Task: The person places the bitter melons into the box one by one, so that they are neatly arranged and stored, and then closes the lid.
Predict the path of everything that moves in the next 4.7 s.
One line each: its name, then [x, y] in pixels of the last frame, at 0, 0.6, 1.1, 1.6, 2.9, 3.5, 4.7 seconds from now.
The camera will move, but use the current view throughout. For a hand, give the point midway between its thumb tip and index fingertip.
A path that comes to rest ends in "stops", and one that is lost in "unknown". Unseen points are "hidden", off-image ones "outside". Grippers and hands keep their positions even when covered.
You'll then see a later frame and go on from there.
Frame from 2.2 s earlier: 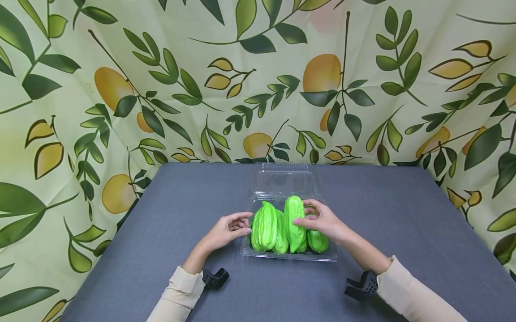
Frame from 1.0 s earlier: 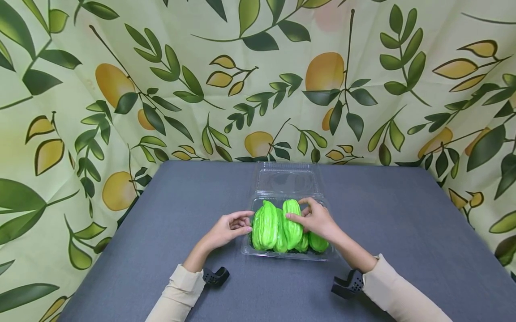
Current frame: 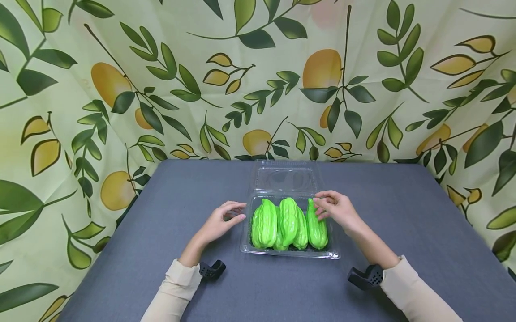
left hand: [247, 213] [241, 195] [248, 186] [254, 184] [254, 182] [253, 180] [252, 165]
right hand: [318, 199] [332, 190] [329, 187] [326, 187] [327, 184] [329, 181] [333, 174]

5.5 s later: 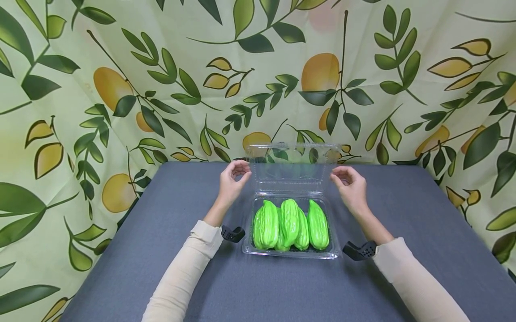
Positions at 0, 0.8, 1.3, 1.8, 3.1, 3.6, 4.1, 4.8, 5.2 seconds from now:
left hand: [251, 169] [252, 172] [250, 167] [249, 174] [253, 194] [254, 202] [255, 208] [256, 215] [257, 218]
right hand: [336, 174] [338, 177] [341, 176] [348, 173] [351, 196] [350, 205] [349, 215] [350, 226] [352, 228]

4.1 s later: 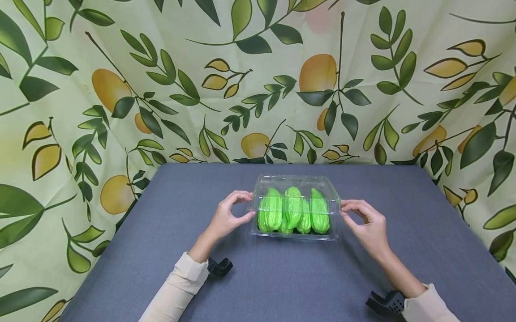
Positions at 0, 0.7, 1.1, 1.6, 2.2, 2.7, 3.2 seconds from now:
left hand: [254, 208] [255, 215] [256, 218] [256, 222] [255, 224] [257, 232] unknown
right hand: [347, 215] [348, 225] [350, 228] [344, 232] [341, 230] [336, 230] unknown

